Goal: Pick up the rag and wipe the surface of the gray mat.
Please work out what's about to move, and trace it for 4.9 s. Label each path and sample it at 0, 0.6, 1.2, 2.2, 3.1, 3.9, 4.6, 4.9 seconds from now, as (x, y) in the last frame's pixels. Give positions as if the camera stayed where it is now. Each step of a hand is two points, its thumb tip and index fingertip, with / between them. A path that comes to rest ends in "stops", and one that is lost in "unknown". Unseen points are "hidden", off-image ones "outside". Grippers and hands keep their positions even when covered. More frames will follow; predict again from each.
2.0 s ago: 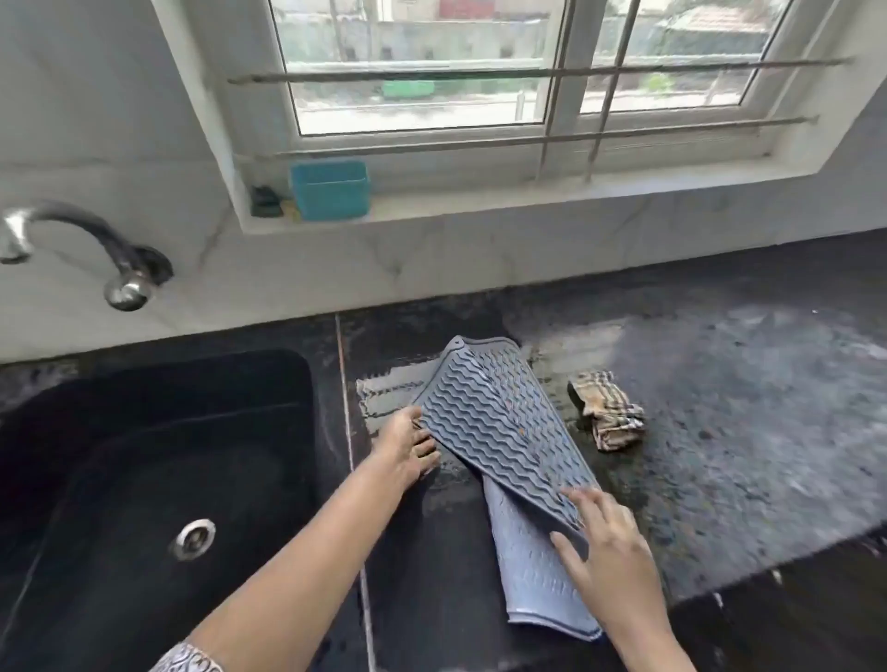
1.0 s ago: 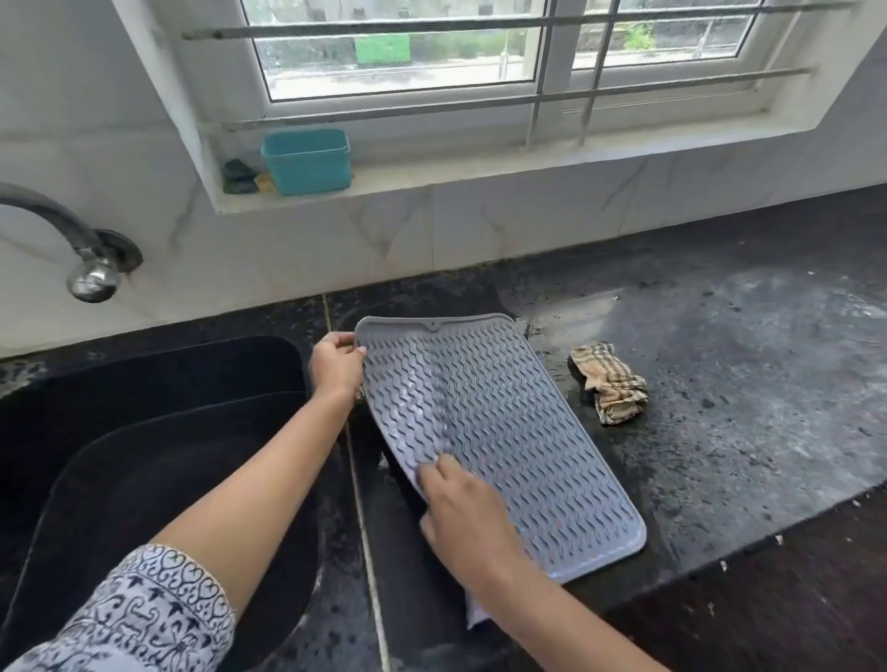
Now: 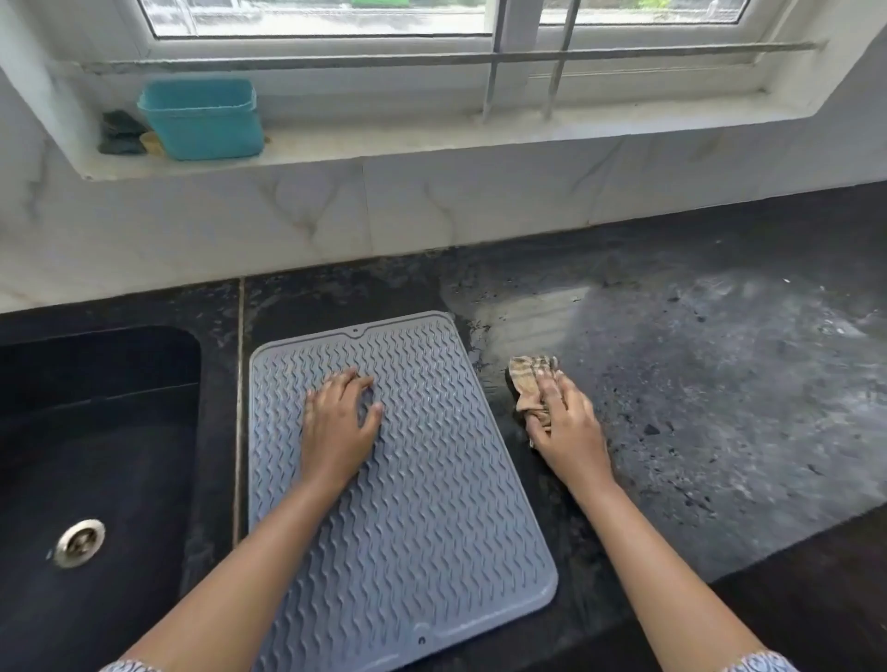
beige checked rag: (536, 389) (439, 375) (437, 373) (438, 356) (420, 331) (420, 348) (434, 362) (440, 364)
left hand: (379, 400)/(369, 376) (440, 340)/(440, 347) (431, 319)/(429, 325) (401, 347)/(396, 319) (391, 343)/(381, 315) stops
right hand: (532, 419)/(542, 380) (428, 418)/(446, 338) (437, 386)/(441, 384) (456, 353)/(443, 331) (411, 340)/(426, 310) (437, 358)/(432, 326) (447, 373)/(440, 338) (451, 367)/(440, 340)

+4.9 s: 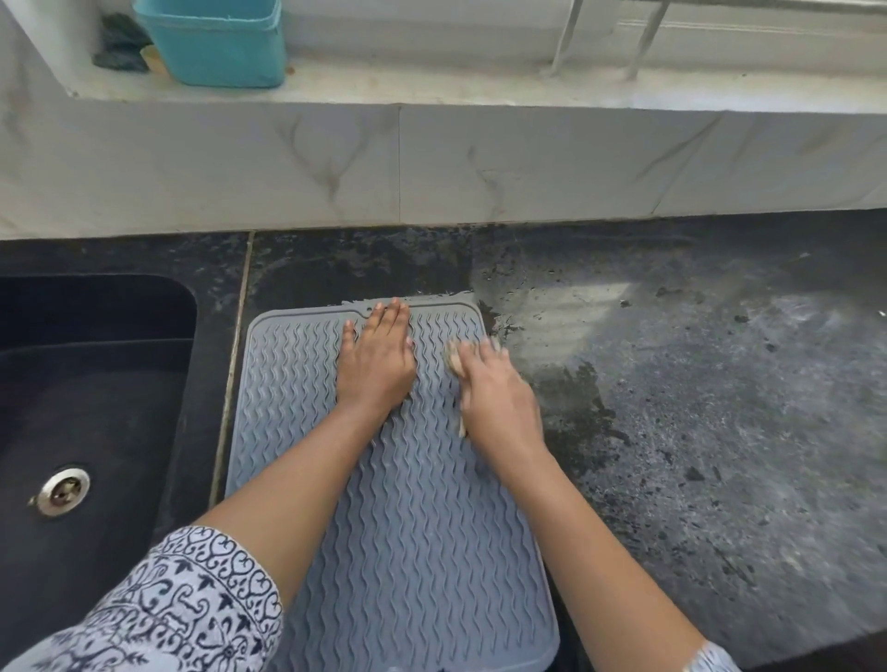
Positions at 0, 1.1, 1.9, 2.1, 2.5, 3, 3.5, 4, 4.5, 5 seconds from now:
beige checked rag: (460, 367) (464, 436) (476, 470) (445, 367) (461, 470) (453, 406) (455, 419) (481, 592) (472, 598) (461, 516)
left hand: (406, 334)/(399, 296) (405, 335)/(399, 297) (410, 338)/(403, 301) (413, 385)/(402, 340) (417, 415)/(401, 367) (415, 412)/(403, 367) (411, 413)/(402, 369) stops
right hand: (472, 372)/(464, 338) (481, 473)/(472, 420) (497, 456)/(471, 430) (455, 381)/(447, 345) (479, 522)/(467, 461) (471, 425)/(465, 382) (474, 441)/(460, 396) (513, 589)/(484, 543) (485, 642)/(476, 567) (475, 557)/(468, 501)

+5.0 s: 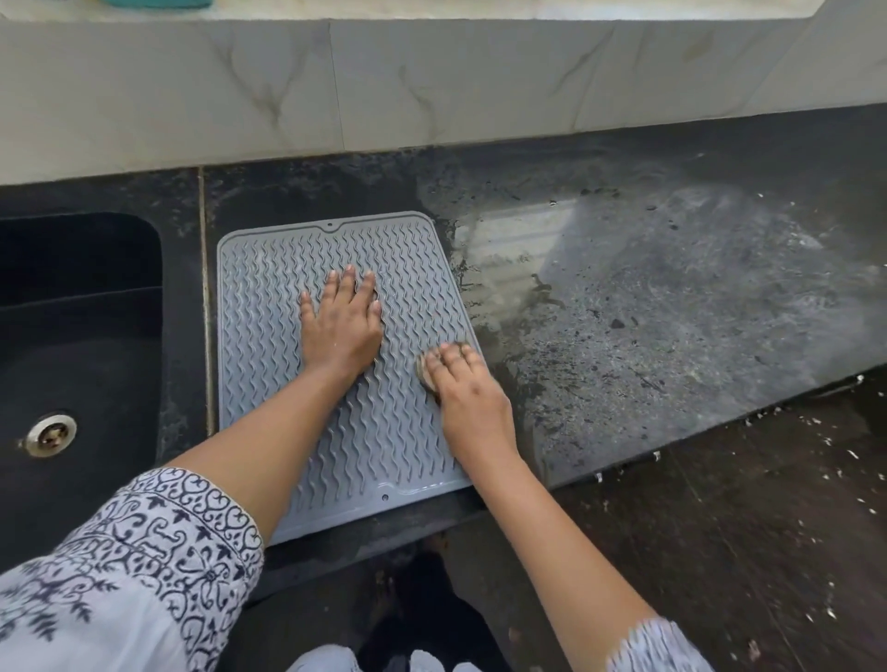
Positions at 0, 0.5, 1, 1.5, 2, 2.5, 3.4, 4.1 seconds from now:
beige checked rag: (431, 371) (432, 344) (475, 426) (465, 467) (461, 410) (442, 368) (369, 242) (371, 281)
left hand: (374, 299)/(364, 267) (375, 298)/(364, 266) (375, 299)/(365, 267) (374, 300)/(365, 266) (374, 300)/(364, 267) (375, 298)/(365, 266) (320, 263)/(318, 243) (316, 260)/(314, 236)
right hand: (446, 400)/(435, 360) (432, 355)/(434, 318) (484, 423)/(464, 408) (485, 492)/(464, 434) (472, 431)/(461, 400) (453, 389)/(440, 349) (366, 227)/(365, 216) (385, 281)/(372, 261)

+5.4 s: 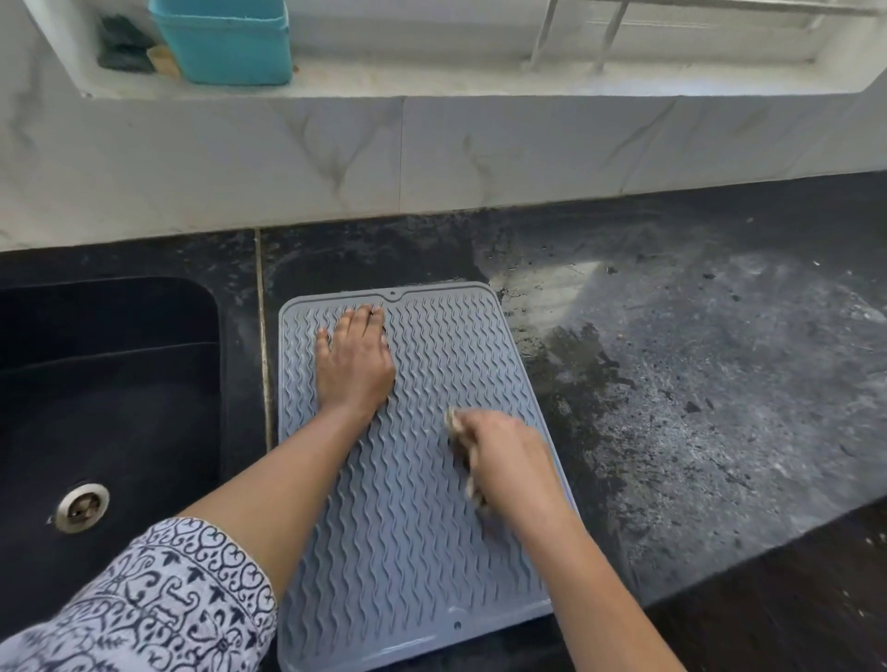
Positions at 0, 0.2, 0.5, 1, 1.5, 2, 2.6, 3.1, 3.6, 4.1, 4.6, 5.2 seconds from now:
beige checked rag: (463, 446) (438, 315) (432, 333) (423, 337) (455, 416) (472, 500) (456, 450) (438, 399) (475, 491) (473, 548) (451, 453) (489, 564)
left hand: (381, 337)/(375, 304) (380, 339)/(375, 306) (380, 339)/(376, 307) (380, 338)/(375, 305) (381, 339)/(377, 305) (382, 338)/(377, 305) (382, 336)/(377, 304) (382, 338)/(378, 307) (382, 338)/(379, 307) (384, 338)/(380, 309) (382, 402)/(373, 359) (382, 402)/(373, 360)
right hand: (475, 434)/(451, 421) (442, 309)/(441, 287) (445, 334)/(439, 310) (423, 343)/(427, 315) (464, 403)/(455, 381) (492, 487)/(469, 479) (473, 454)/(460, 429) (443, 416)/(442, 376) (487, 470)/(477, 426) (492, 579)/(466, 524) (443, 473)/(449, 432) (502, 546)/(478, 501)

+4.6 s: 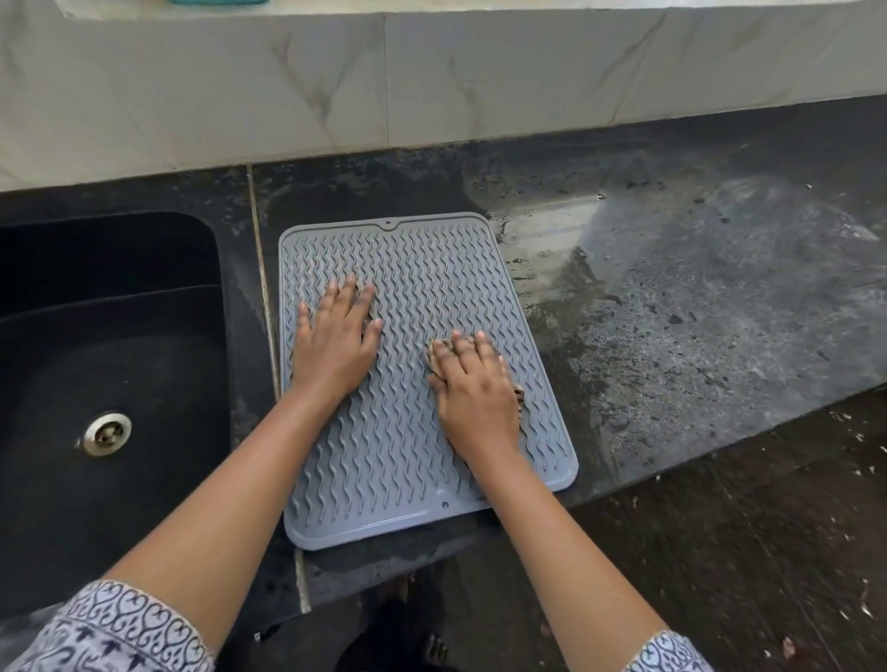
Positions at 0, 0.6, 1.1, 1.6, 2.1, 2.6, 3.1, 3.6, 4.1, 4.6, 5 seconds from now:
beige checked rag: (443, 359) (477, 438) (497, 531) (497, 531) (451, 447) (451, 446) (454, 422) (456, 358) (463, 500) (391, 245) (385, 254)
left hand: (377, 316)/(367, 278) (377, 316)/(367, 278) (376, 317)/(366, 280) (376, 320)/(364, 283) (376, 320)/(365, 283) (375, 319)/(363, 282) (375, 318)/(364, 283) (374, 318)/(364, 281) (375, 322)/(365, 286) (348, 259)/(343, 226) (344, 257)/(337, 224)
right hand: (436, 376)/(441, 340) (488, 422)/(466, 387) (517, 531)/(473, 494) (510, 562)/(479, 498) (480, 415)/(480, 384) (481, 466)/(450, 440) (423, 464)/(431, 408) (442, 394)/(447, 347) (469, 501)/(448, 468) (377, 268)/(385, 237) (378, 271)/(378, 236)

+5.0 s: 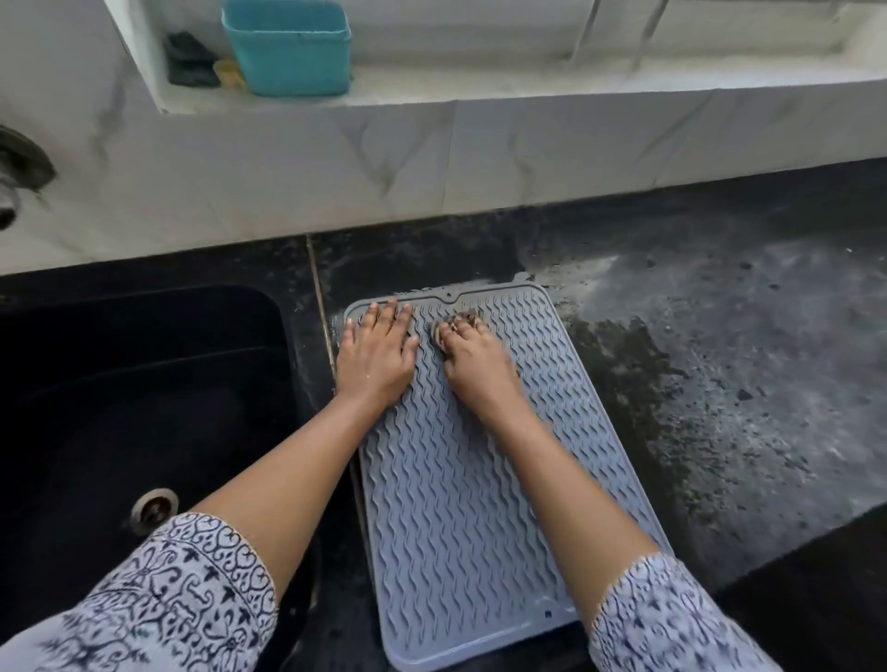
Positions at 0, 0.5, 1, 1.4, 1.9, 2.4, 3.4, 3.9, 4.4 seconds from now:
beige checked rag: (455, 331) (440, 310) (460, 354) (463, 369) (463, 359) (494, 438) (479, 415) (478, 388) (525, 542)
right hand: (449, 350)/(446, 313) (425, 331)/(433, 295) (466, 359)/(462, 354) (461, 393)/(462, 357) (446, 381)/(455, 340) (499, 438)/(486, 409) (482, 436)/(483, 391) (462, 408)/(471, 367) (535, 539)/(515, 501)

